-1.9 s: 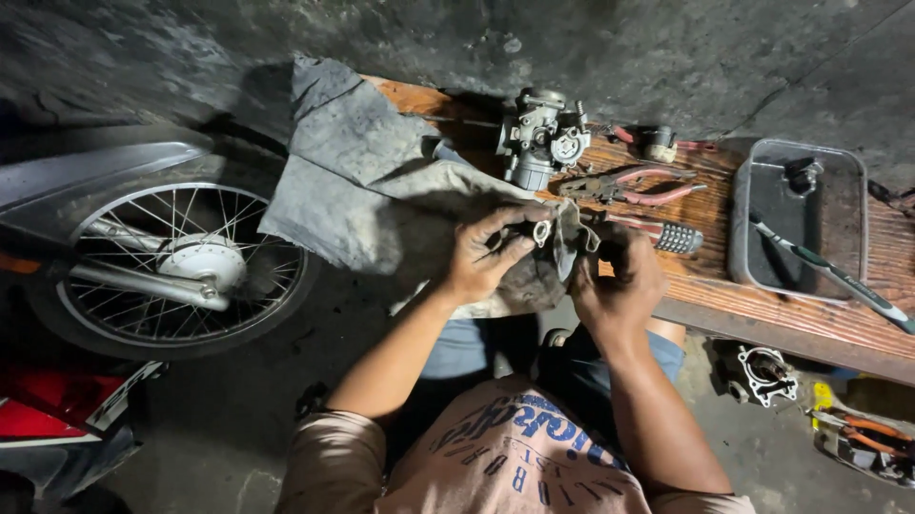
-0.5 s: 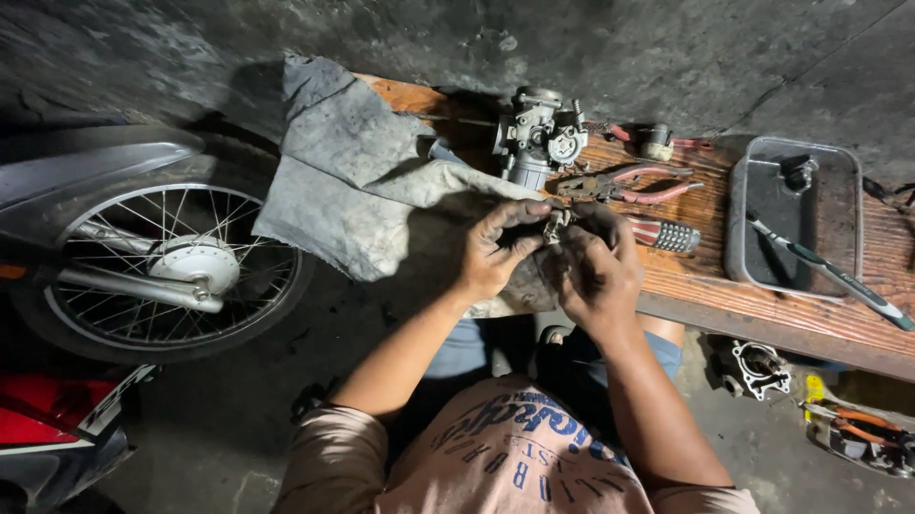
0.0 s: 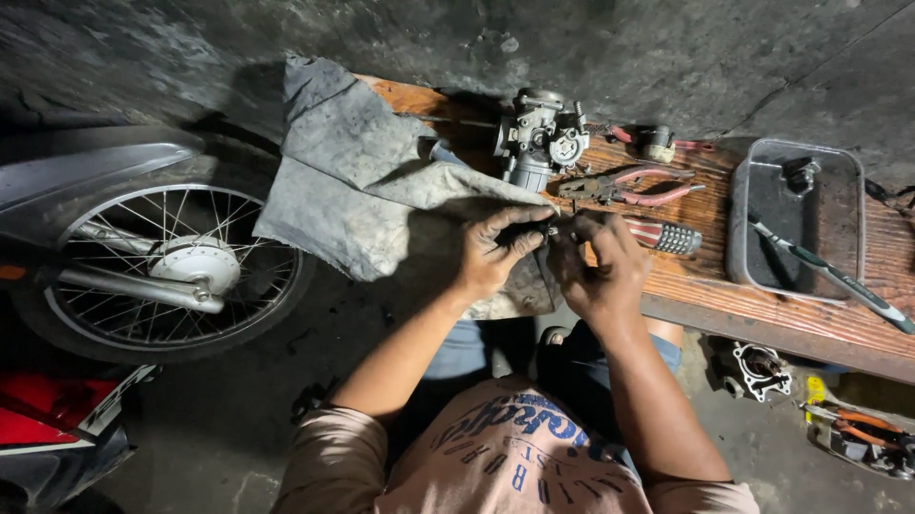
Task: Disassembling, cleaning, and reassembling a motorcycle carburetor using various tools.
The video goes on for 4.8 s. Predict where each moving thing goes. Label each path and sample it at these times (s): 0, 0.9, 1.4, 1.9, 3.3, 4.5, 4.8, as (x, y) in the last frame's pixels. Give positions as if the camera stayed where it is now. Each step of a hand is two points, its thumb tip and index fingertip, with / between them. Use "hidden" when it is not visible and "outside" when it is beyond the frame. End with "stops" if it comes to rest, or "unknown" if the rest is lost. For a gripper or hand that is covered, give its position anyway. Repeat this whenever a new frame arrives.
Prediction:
right hand: (566, 231)/(565, 231) (566, 226)/(569, 222) (563, 228)/(563, 225) (565, 231)/(561, 226) (561, 236)/(551, 220) (567, 233)/(568, 227) (561, 229)/(561, 232)

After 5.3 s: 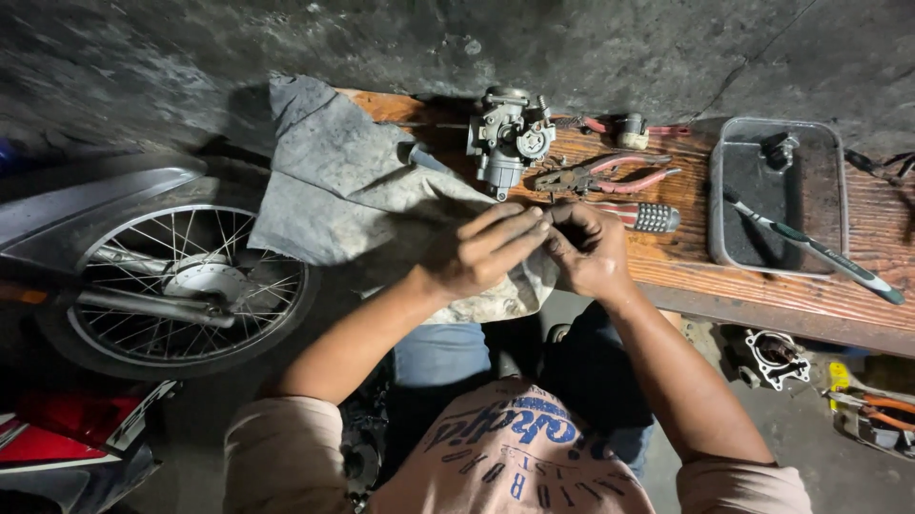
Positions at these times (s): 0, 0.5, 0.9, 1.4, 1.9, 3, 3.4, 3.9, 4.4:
small silver carburetor fitting: (530, 227) (525, 226) (516, 218) (547, 207) (534, 212) (526, 217) (528, 213) (523, 206) (524, 203)
left hand: (541, 232)/(549, 229) (528, 240)/(527, 208) (514, 226)/(511, 192) (538, 225)/(537, 197) (533, 235)/(527, 209) (529, 234)/(523, 215) (531, 229)/(519, 194) (529, 228)/(522, 202) (528, 216)/(526, 191)
right hand: (539, 231)/(545, 236) (541, 239)/(543, 220) (550, 217)/(555, 211) (558, 210)/(565, 205) (542, 213)/(547, 214) (535, 222)/(543, 223) (556, 204)/(554, 209) (535, 210)/(538, 215) (539, 202)/(540, 204)

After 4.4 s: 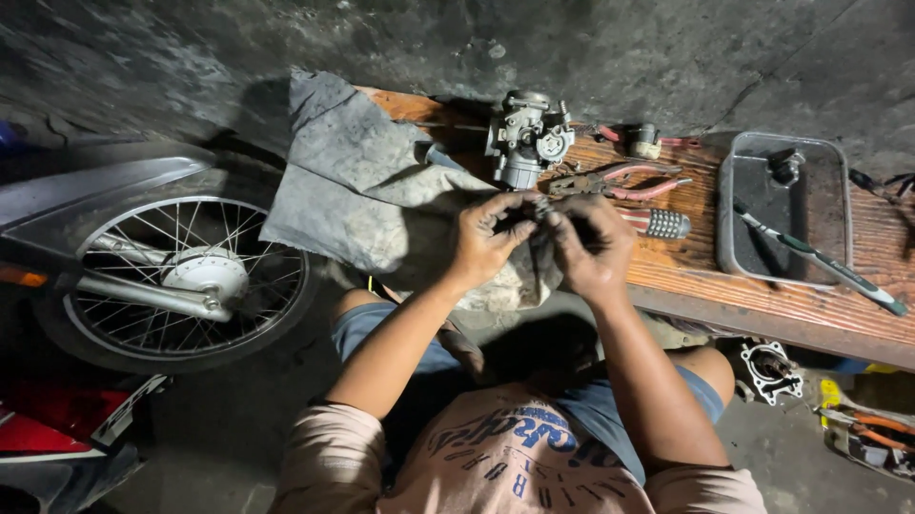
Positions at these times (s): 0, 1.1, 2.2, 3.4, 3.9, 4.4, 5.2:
left hand: (541, 221)/(540, 197) (532, 219)/(527, 194) (534, 213)/(534, 188) (530, 209)/(526, 194) (536, 215)/(535, 201) (530, 208)/(525, 184) (535, 212)/(539, 190)
right hand: (553, 207)/(554, 210) (549, 217)/(552, 224) (549, 218)/(551, 221) (545, 223)/(550, 218) (555, 208)/(557, 203) (549, 229)/(551, 230) (550, 218)/(560, 214)

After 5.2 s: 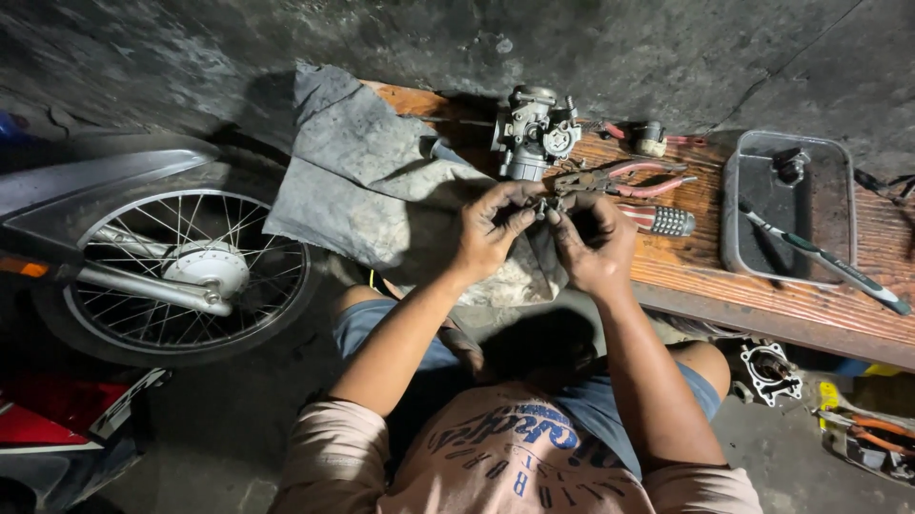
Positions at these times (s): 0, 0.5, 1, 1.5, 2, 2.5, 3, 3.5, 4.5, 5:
right hand: (553, 216)/(563, 212) (562, 207)/(563, 215) (548, 207)/(556, 196) (569, 195)/(579, 191) (548, 208)/(552, 209) (553, 217)/(558, 203) (565, 217)/(565, 206) (555, 201)/(566, 193) (577, 190)/(581, 190) (556, 203)/(567, 199)

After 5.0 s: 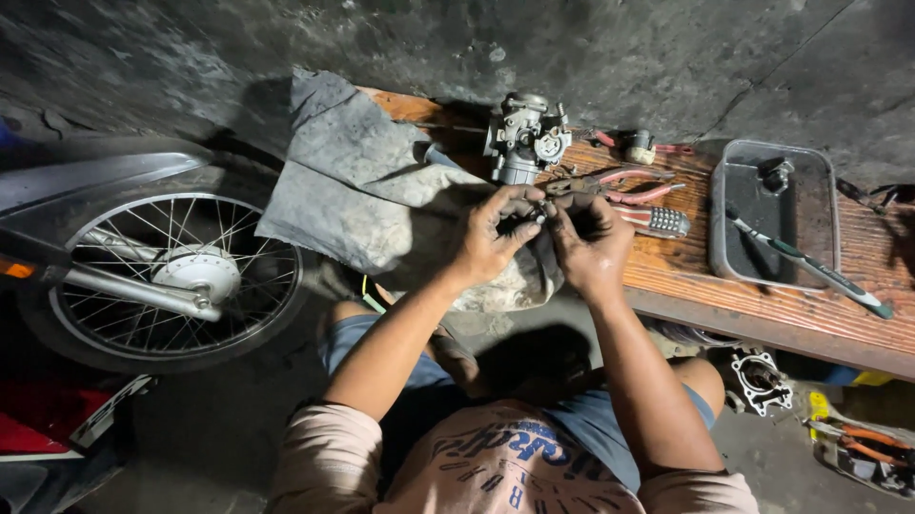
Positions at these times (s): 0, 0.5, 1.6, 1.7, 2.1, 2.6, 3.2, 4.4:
small silver carburetor fitting: (543, 211) (539, 214) (533, 206) (533, 203) (530, 201) (520, 198) (514, 202) (505, 206)
stained grey rag: (396, 196) (392, 195) (390, 197) (393, 195) (393, 199) (362, 193) (346, 197) (333, 193)
left hand: (543, 221)/(545, 190) (540, 219)/(538, 185) (526, 212)/(516, 177) (525, 209)/(516, 172) (525, 210)/(514, 173) (511, 206)/(503, 171) (514, 211)/(502, 175) (502, 214)/(513, 190)
right hand: (550, 210)/(561, 206) (549, 205)/(562, 207) (563, 193)/(570, 200) (565, 194)/(572, 200) (554, 200)/(560, 197) (537, 224)/(547, 199) (516, 223)/(538, 194) (532, 265)/(547, 226)

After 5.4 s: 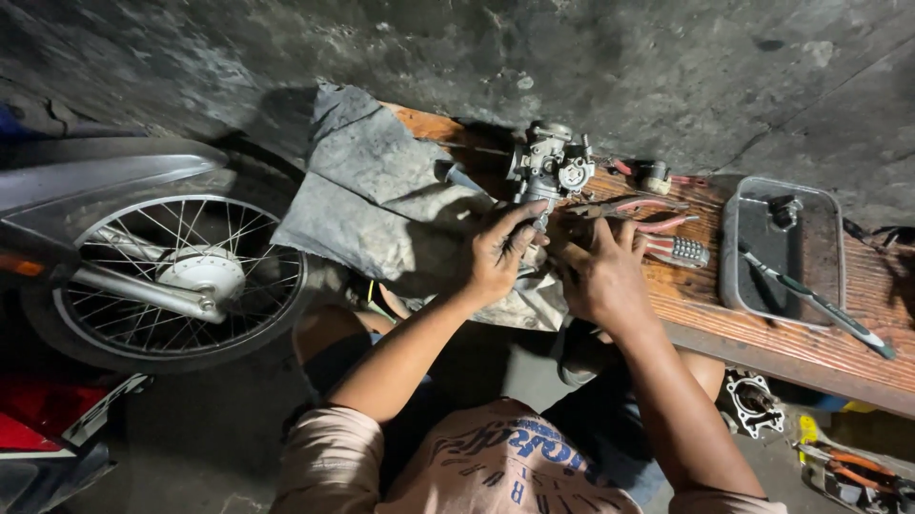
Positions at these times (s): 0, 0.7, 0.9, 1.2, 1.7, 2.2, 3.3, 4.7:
small silver carburetor fitting: (540, 224) (536, 161) (534, 157) (543, 167) (545, 168) (558, 174) hidden hidden
silver carburetor body: (552, 164) (557, 173) (554, 176) (556, 177) (559, 178) (565, 185) (561, 182) (558, 180)
left hand: (531, 228)/(545, 205) (529, 170)/(540, 154) (526, 160)/(535, 149) (540, 178)/(546, 170) (539, 179)/(547, 169) (552, 175)/(564, 164) (568, 178)/(583, 165) (558, 181)/(575, 169)
right hand: (562, 275)/(563, 256) (597, 175)/(610, 174) (566, 171)/(580, 165) (553, 178)/(563, 170) (558, 180)/(572, 171) (560, 188)/(577, 170) (559, 187)/(579, 168) (560, 194)/(587, 161)

